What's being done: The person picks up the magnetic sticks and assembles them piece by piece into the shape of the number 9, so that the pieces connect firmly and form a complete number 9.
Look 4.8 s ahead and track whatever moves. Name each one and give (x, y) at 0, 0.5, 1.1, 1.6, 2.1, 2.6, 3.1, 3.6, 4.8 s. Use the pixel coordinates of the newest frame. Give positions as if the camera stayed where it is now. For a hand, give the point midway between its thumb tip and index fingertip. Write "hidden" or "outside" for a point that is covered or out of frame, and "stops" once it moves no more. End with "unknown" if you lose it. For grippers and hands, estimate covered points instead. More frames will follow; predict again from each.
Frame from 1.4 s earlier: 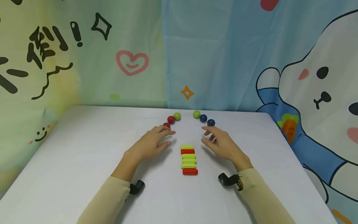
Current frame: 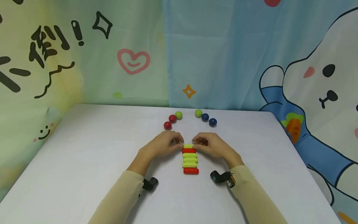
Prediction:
yellow-green magnetic stick: (189, 146) (188, 145) (188, 142) (187, 140) stops
right hand: (197, 143) (198, 145) (196, 143) (196, 140) (196, 138) (196, 138) (196, 138) (196, 138) (211, 124)

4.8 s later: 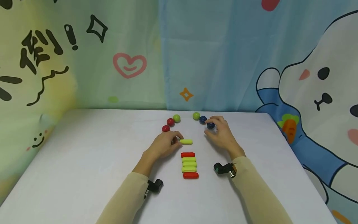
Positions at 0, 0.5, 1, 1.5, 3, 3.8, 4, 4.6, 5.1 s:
dark blue magnetic ball: (211, 124) (213, 128) (210, 134) (208, 137) (198, 140) stops
left hand: (186, 141) (186, 141) (187, 142) (187, 142) (187, 141) (187, 139) (185, 139) (180, 135) (173, 129)
right hand: (209, 126) (212, 128) (211, 133) (210, 136) (200, 139) stops

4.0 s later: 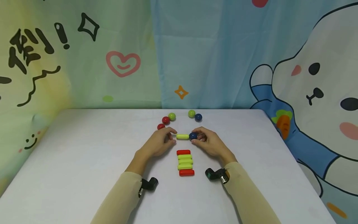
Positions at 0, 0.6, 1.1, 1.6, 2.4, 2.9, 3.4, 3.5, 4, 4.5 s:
red magnetic ball: (161, 127) (161, 127) (162, 127) (161, 128) (161, 129) (166, 133) (168, 135) (170, 135) (172, 136) (173, 137)
left hand: (180, 137) (175, 133) (168, 128) (168, 128) (169, 130) (172, 133) (175, 135) (175, 135) (177, 136) (179, 136)

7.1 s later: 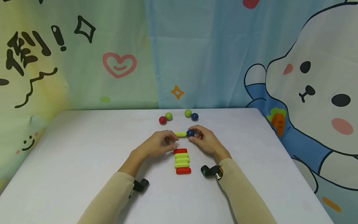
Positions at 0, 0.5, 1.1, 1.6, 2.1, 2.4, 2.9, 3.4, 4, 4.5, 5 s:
red magnetic stick: (180, 151) (180, 151) (181, 151) (178, 150) (177, 150) (175, 148) (170, 144) (167, 142) (169, 141) stops
left hand: (181, 143) (184, 143) (184, 148) (181, 148) (183, 149) (180, 147) (175, 144) (169, 145) (173, 146) stops

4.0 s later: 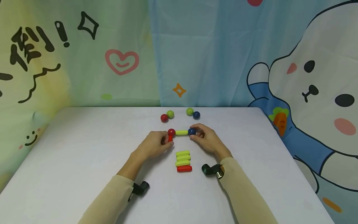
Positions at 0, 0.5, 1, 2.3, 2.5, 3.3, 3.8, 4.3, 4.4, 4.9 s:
red magnetic ball: (164, 118) (164, 118) (164, 118) (164, 118) (164, 118) (165, 118) (165, 119) (163, 121) (162, 121) (159, 124)
left hand: (174, 144) (177, 144) (176, 143) (170, 125) (169, 124) (171, 117) (172, 120) (169, 121) (169, 120) (166, 123)

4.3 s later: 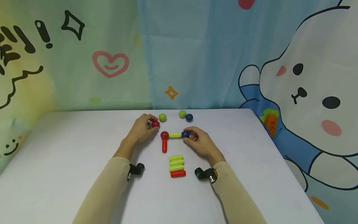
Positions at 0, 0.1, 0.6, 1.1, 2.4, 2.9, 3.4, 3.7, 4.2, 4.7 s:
red magnetic ball: (156, 124) (155, 124) (151, 128) (153, 130) (153, 148) (155, 150) (157, 152) (158, 153) stops
left hand: (162, 124) (162, 123) (158, 127) (160, 130) (158, 147) (160, 150) (161, 152) (161, 153) (162, 153) (165, 153)
right hand: (188, 134) (189, 133) (188, 133) (184, 131) (169, 140) (168, 141) (168, 140) (168, 139) (167, 139) (175, 135)

